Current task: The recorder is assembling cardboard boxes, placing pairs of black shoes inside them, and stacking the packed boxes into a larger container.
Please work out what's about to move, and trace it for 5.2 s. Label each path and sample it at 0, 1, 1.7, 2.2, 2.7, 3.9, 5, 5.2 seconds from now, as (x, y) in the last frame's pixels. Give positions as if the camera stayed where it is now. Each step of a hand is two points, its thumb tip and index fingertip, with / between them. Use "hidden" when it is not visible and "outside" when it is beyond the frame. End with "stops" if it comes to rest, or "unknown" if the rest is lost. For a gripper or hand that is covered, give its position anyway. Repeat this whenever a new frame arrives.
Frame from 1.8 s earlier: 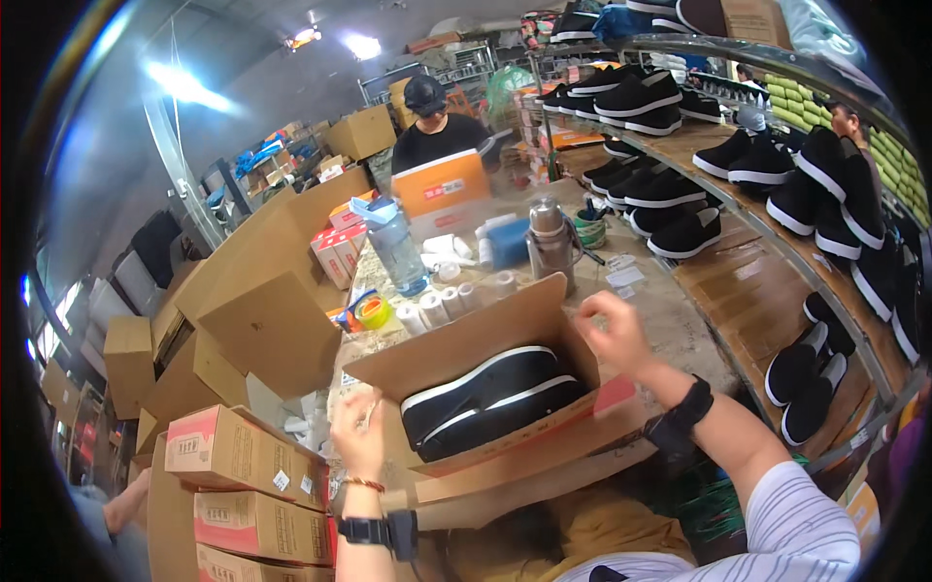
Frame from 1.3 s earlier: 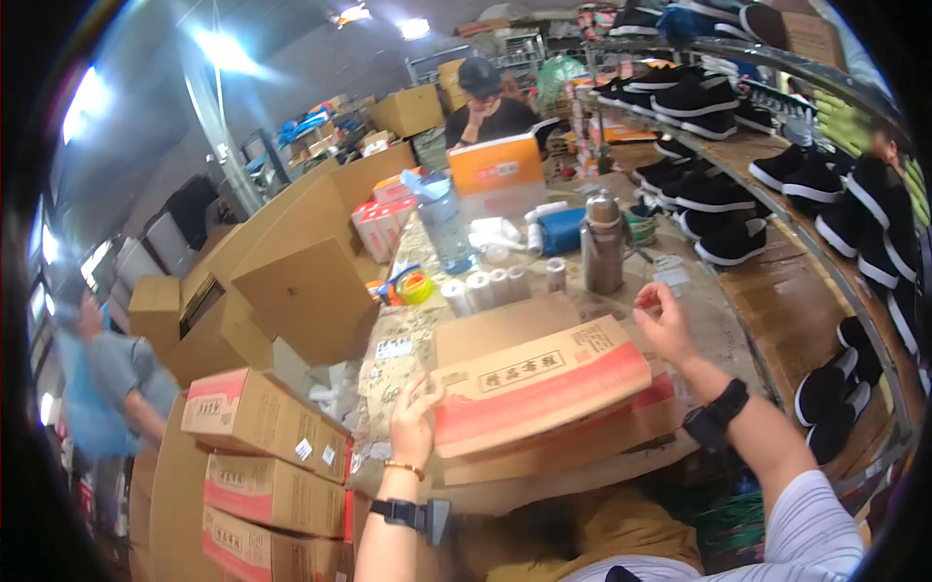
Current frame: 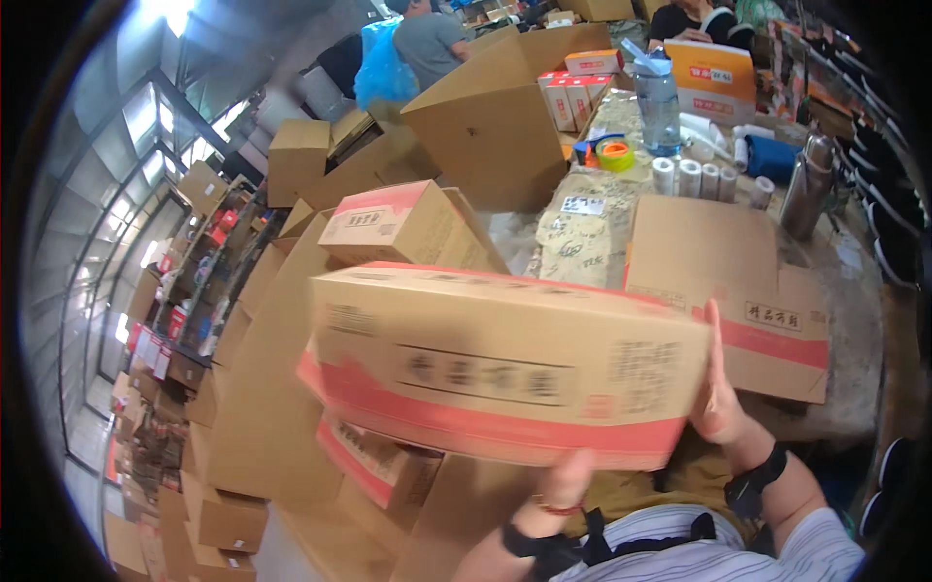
brown shoebox with red stripe: (502, 364) (340, 380) (411, 356) stops
brown shoebox with red stripe: (728, 298) (728, 298) (732, 300) (723, 284) (762, 279) (770, 305) (750, 285) (741, 280)
black slip-on shoe: hidden hidden hidden hidden hidden hidden (854, 379) (821, 348)
black slip-on shoe: hidden hidden hidden hidden hidden hidden (900, 379) (868, 362)
left hand: (593, 447)/(574, 398) (275, 386)/(293, 390) (620, 351)/(602, 314) (627, 331)/(599, 290) (678, 235)/(671, 205) (719, 278)/(712, 226) (752, 371)/(760, 339) (792, 388)/(798, 333)
right hand: (708, 427)/(705, 305) (771, 334)/(774, 305) (785, 399)/(812, 368) (815, 368)/(835, 331) (793, 296)/(792, 267) (841, 314)/(846, 299) (887, 380)/(879, 356) (865, 374)/(855, 352)

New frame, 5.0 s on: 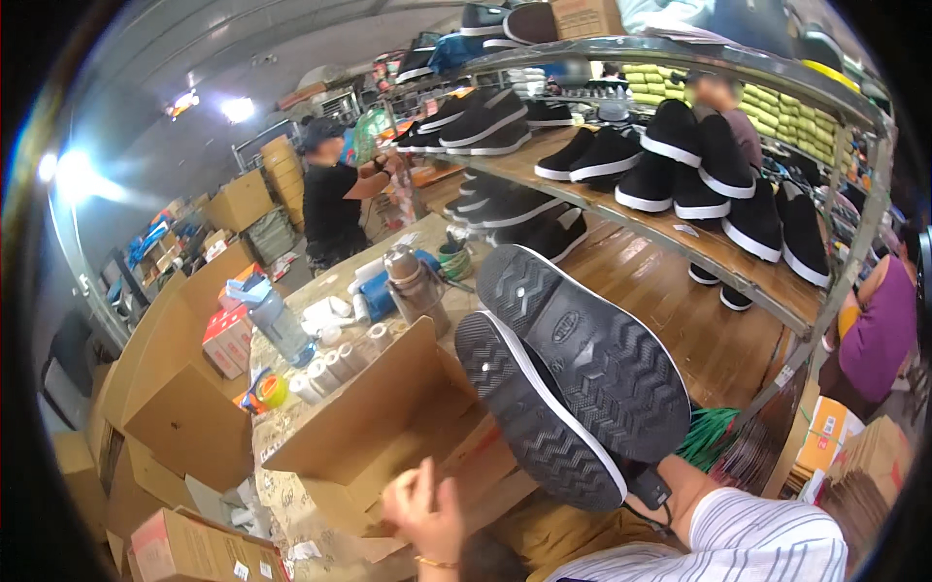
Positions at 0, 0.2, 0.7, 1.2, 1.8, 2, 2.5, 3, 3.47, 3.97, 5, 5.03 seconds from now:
brown shoebox with red stripe: (393, 436) (363, 458) (363, 458) (381, 435) (396, 455) (392, 454) (417, 465) (254, 491) (138, 540) (134, 525) stops
brown shoebox with red stripe: (309, 428) (309, 428) (309, 428) (309, 428) (309, 428) (309, 428) (309, 428) (309, 428) (309, 428) (309, 428) (374, 455) (368, 460)
black slip-on shoe: (532, 415) (476, 431) (423, 434) (385, 434) hidden hidden hidden hidden hidden hidden hidden hidden
black slip-on shoe: (590, 349) (546, 376) (386, 435) (420, 454) hidden hidden hidden hidden hidden hidden hidden hidden
left hand: (454, 485)/(435, 463) (481, 477)/(446, 443) (427, 509)/(424, 485) (345, 479)/(297, 457) (366, 499)/(350, 461) (406, 500)/(370, 438) (433, 526)/(411, 477) (354, 535)/(314, 514) (120, 539)/(132, 537) (151, 538)/(126, 547) (367, 543)/(344, 533) (368, 542)/(348, 534)
right hand: (577, 367)/(548, 366) (549, 389)/(522, 389) (432, 420)/(434, 411) (458, 367)/(457, 347) (482, 440)/(422, 399) (477, 444)/(414, 401) (495, 414)/(480, 366) (399, 486)/(375, 434) (446, 442)/(428, 413) (450, 439)/(437, 417) (500, 457)/(482, 428) (501, 454)/(473, 437)

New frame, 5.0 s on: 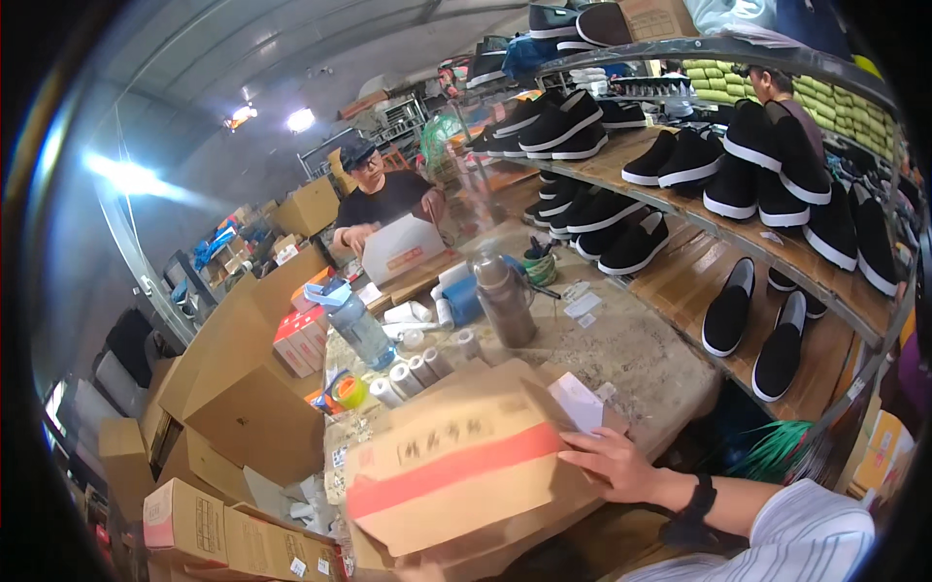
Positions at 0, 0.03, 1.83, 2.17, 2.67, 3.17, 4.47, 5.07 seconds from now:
brown shoebox with red stripe: (459, 466) (453, 470) (485, 442) (502, 456) (507, 450) (503, 455) (459, 446) (456, 436)
black slip-on shoe: (728, 307) (728, 307) (728, 307) (728, 307) (728, 307) (635, 339) (469, 448) (469, 448)
black slip-on shoe: (779, 346) (779, 346) (779, 346) (779, 346) (780, 339) (682, 399) (495, 468) (495, 468)
left hand: (435, 548)/(411, 538) (435, 548)/(415, 539) (444, 470)/(401, 433) (445, 475)/(417, 447) (458, 479)/(436, 450) (441, 476)/(430, 459) (395, 488)/(367, 471) (441, 483)/(357, 458)
right hand: (582, 468)/(568, 439) (583, 465)/(559, 449) (527, 398)/(516, 360) (571, 398)/(565, 381) (751, 308)/(760, 292) (660, 318)/(650, 323) (533, 362)/(539, 355) (524, 399)/(522, 376)

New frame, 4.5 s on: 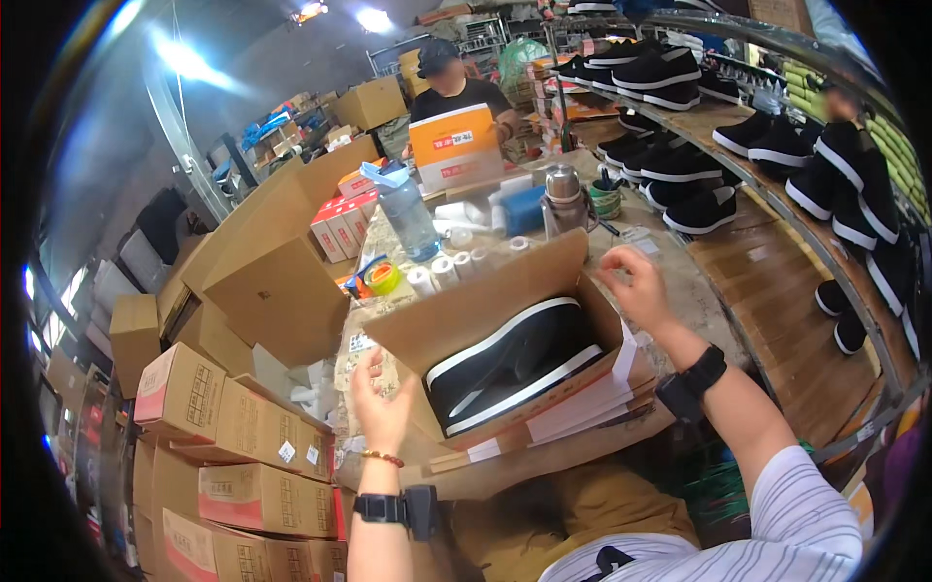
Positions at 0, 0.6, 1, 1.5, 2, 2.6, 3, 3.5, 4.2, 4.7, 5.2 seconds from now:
brown shoebox with red stripe: (495, 349) (488, 341) (504, 371) (496, 376) (514, 384) hidden outside outside hidden hidden hidden
orange and white shoebox: (575, 407) (575, 407) (575, 407) (575, 407) (575, 407) (575, 407) (575, 407) (575, 407) (530, 355) (522, 351) (495, 357)
left hand: (412, 382)/(388, 358) (458, 388)/(378, 343) (421, 407)/(428, 391) (497, 435)/(468, 369) (470, 477)/(408, 452) unknown
right hand: (590, 284)/(597, 277) (565, 322)/(568, 298) (582, 339)/(557, 300) (566, 379)/(526, 330) (609, 363)/(572, 351) (492, 496)/(470, 499) (501, 512)/(491, 517) (572, 429)/(566, 416) (601, 399)/(625, 357) (590, 325)/(576, 284) (554, 283)/(549, 274)

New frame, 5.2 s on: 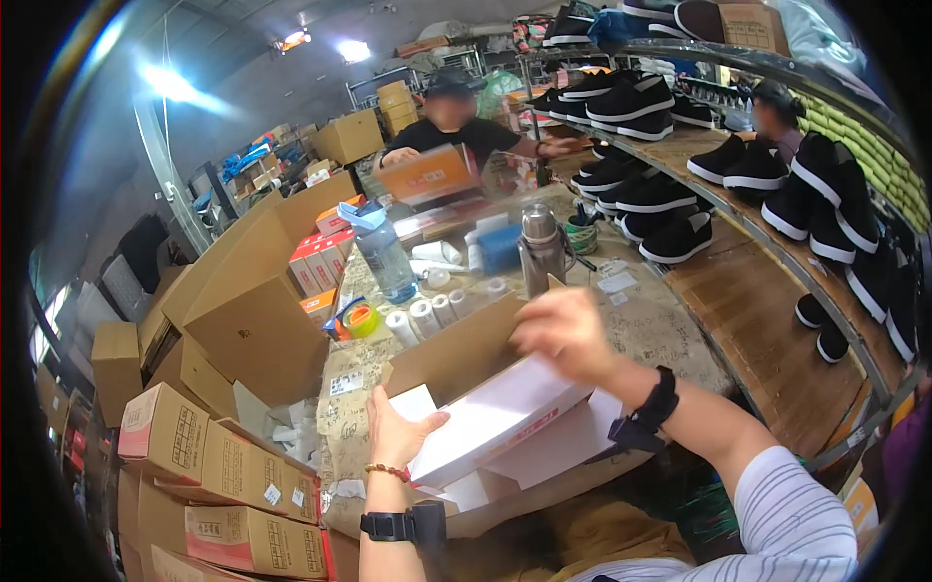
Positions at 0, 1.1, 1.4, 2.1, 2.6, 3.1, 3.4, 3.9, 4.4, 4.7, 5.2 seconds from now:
orange and white shoebox: (481, 400) (502, 396) (496, 397) (486, 395) (486, 387) (486, 387) (485, 385) (477, 373) (498, 401) stops
black slip-on shoe: (818, 166) (818, 166) (811, 173) (687, 223) (530, 396) (483, 379) (483, 379) (483, 379) hidden hidden hidden
black slip-on shoe: (858, 204) (858, 204) (853, 190) (705, 263) (641, 362) (508, 406) (514, 407) (514, 407) hidden hidden hidden
left hand: (443, 419)/(385, 383) (462, 414)/(449, 385) (471, 411)/(457, 382) (527, 438)/(519, 409) (492, 434)/(479, 406) (460, 443)/(464, 435) (428, 422)/(388, 390) (433, 411)/(399, 376) (420, 454)/(420, 428) (470, 464)/(449, 389) (484, 466)/(456, 401)
right hand: (539, 324)/(533, 314) (664, 182)/(674, 189) (829, 162)/(843, 175) (720, 256)/(711, 271) (628, 366)/(602, 355) (527, 379)/(519, 370) (560, 307)/(557, 306) (543, 341)/(545, 301) (554, 342)/(536, 306) (568, 403)/(514, 350) (565, 411)/(518, 364)

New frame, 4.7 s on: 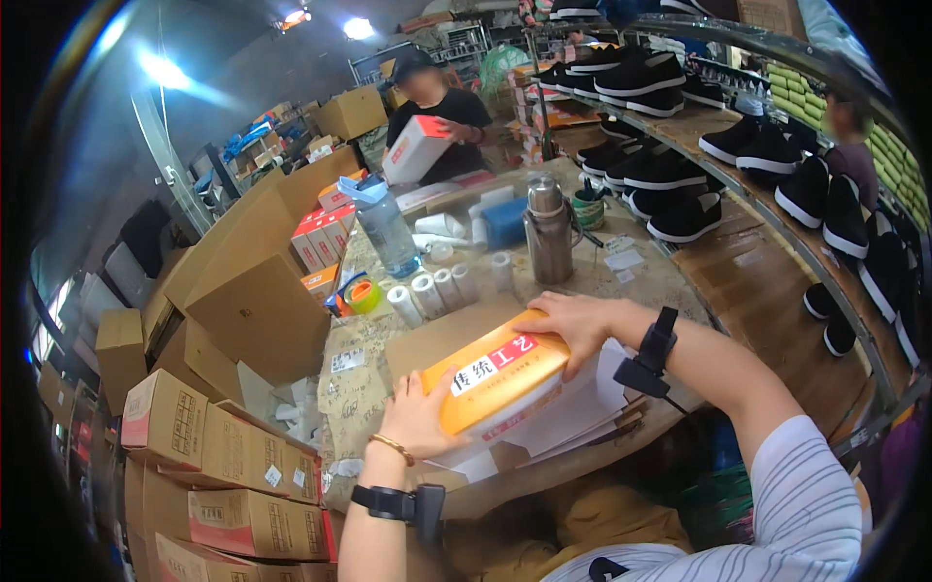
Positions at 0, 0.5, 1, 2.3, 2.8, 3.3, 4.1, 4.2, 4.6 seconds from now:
orange and white shoebox: (495, 375) (501, 379) (504, 379) (541, 403) outside hidden hidden hidden hidden
left hand: (471, 446)/(450, 368) (485, 447)/(457, 381) (492, 451)/(460, 383) (478, 466)/(435, 437) unknown
right hand: (571, 383)/(517, 328) (568, 392)/(521, 343) (577, 386)/(556, 339) (628, 384)/(606, 349) outside outside (594, 482)/(594, 477) (591, 489)/(592, 484) (625, 467)/(628, 458)

